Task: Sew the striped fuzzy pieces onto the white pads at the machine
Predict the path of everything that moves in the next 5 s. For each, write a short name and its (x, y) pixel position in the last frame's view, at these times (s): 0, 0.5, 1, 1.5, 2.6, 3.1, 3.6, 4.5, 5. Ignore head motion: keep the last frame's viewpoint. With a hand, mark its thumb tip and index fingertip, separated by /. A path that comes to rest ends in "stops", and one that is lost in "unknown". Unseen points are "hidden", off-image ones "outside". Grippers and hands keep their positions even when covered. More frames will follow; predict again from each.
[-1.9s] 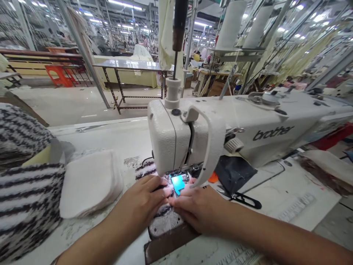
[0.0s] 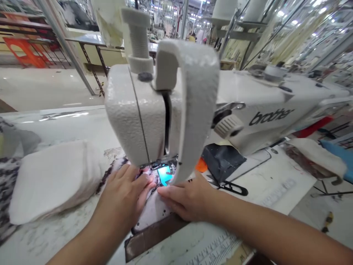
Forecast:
striped fuzzy piece with white pad backing: (122, 165) (147, 184) (139, 192) (117, 178) (138, 197) (140, 198) (148, 198) stops
left hand: (150, 182)/(150, 181) (147, 182)/(146, 190) (147, 180)/(152, 185) (148, 189)/(158, 189) (144, 184)/(151, 188) (141, 186)/(150, 191) (147, 184)/(151, 187) (139, 190)/(148, 181) (140, 221)/(143, 226)
right hand: (166, 197)/(163, 194) (166, 198)/(161, 196) (155, 206)/(157, 201) (165, 197)/(166, 199) (161, 201)/(160, 199) (164, 198)/(165, 199) (167, 198)/(169, 201) (172, 201)/(171, 202) (171, 225)/(170, 222)

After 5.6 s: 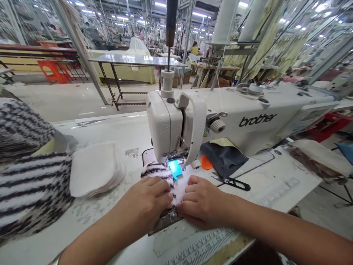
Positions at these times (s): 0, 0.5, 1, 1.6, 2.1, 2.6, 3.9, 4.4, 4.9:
striped fuzzy piece with white pad backing: (162, 180) (163, 182) (167, 186) (165, 188) (158, 169) (153, 158) (158, 219) (185, 214) (233, 194)
white rounded pad: (94, 169) (94, 169) (94, 169) (94, 169) (94, 169) (94, 169) (94, 169) (94, 169) (101, 175)
left hand: (173, 201)/(174, 205) (167, 203)/(174, 204) (169, 193)/(174, 185) (167, 186)/(173, 183) (167, 179)/(170, 180) (162, 167)/(158, 173) (120, 210)/(140, 201) (125, 225)/(127, 202) (72, 189)/(81, 190)
right hand: (182, 211)/(184, 212) (181, 213)/(178, 210) (182, 208)/(182, 210) (180, 196)/(183, 199) (175, 188)/(179, 191) (175, 183)/(177, 185) (182, 240)/(176, 176) (211, 239)/(192, 189) unknown

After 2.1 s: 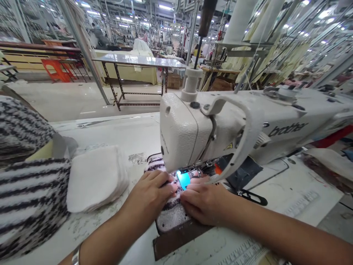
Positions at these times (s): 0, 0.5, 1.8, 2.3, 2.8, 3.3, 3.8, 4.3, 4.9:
striped fuzzy piece with white pad backing: (163, 175) (157, 163) (166, 235) (195, 228) (248, 207) (292, 189) stops
white rounded pad: (93, 178) (93, 178) (93, 178) (93, 178) (102, 185) (158, 233) (166, 247) hidden hidden
black-and-white striped fuzzy piece: (30, 197) (30, 197) (30, 197) (30, 197) (30, 197) (30, 197) (14, 197) (175, 264) (166, 239)
left hand: (176, 190)/(179, 191) (169, 176)/(165, 183) (126, 237)/(148, 221) (133, 259)/(133, 223) (68, 207)/(79, 206) (35, 200)/(64, 189) outside (165, 218)/(166, 226) (167, 197)/(168, 199)
right hand: (185, 201)/(189, 204) (184, 195)/(186, 196) outside/(190, 190) outside/(209, 207) unknown

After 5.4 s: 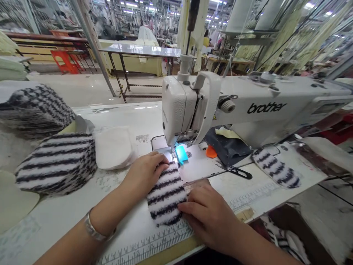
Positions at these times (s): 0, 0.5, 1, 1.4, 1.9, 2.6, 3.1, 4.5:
black-and-white striped fuzzy piece: (166, 194) (168, 193) (168, 193) (169, 194) (170, 181) (172, 179) (169, 169) (155, 146)
left hand: (167, 163)/(168, 165) (167, 163)/(166, 165) (167, 163)/(167, 165) (170, 165)/(172, 167) (172, 167)/(176, 161) (174, 165)/(177, 161) (178, 180)/(181, 180) (171, 157)/(169, 158)
right hand: (187, 211)/(181, 211) (192, 210)/(186, 213) (190, 212)/(183, 212) (189, 212)/(185, 213) (186, 193)/(188, 201) (186, 191)/(182, 195) (187, 190)/(188, 196) (184, 165)/(180, 165)

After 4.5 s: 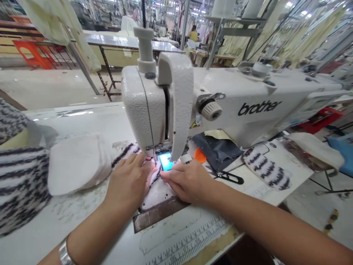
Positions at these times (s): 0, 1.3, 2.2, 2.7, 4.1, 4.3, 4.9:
black-and-white striped fuzzy piece: (132, 156) (129, 162) (142, 183) (142, 172) (127, 167) (126, 168) (146, 178)
left hand: (153, 168)/(151, 168) (153, 175)/(155, 178) (151, 174)/(154, 179) (142, 185)/(144, 177) (151, 175)/(163, 176) (153, 175)/(162, 176) (153, 173)/(161, 172)
right hand: (167, 178)/(163, 177) (173, 181)/(167, 182) (162, 184)/(164, 185) (170, 183)/(169, 186) (171, 180)/(167, 183) (171, 180)/(166, 182) (172, 175)/(169, 180)

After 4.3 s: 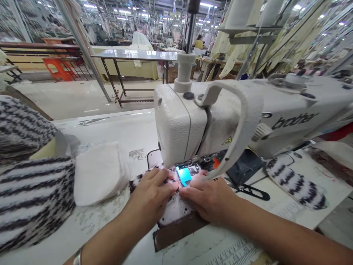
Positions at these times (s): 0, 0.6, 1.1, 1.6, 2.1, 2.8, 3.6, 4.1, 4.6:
black-and-white striped fuzzy piece: (145, 179) (165, 191) (165, 198) (174, 197) (171, 190) (170, 188) (168, 181) (159, 167) (155, 159)
left hand: (171, 188)/(181, 189) (172, 186)/(178, 184) (170, 188)/(171, 192) (170, 194)/(177, 189) (177, 206)/(174, 213) (179, 209)/(186, 204) (179, 202)/(184, 191) (174, 194)/(181, 193) (171, 177)/(169, 180)
right hand: (190, 193)/(185, 195) (193, 189)/(188, 194) (194, 188)/(188, 192) (197, 205)/(194, 206) (193, 218)/(196, 217) (198, 223)/(198, 225) (190, 212)/(190, 213) (188, 199)/(187, 203) (185, 192)/(181, 192)

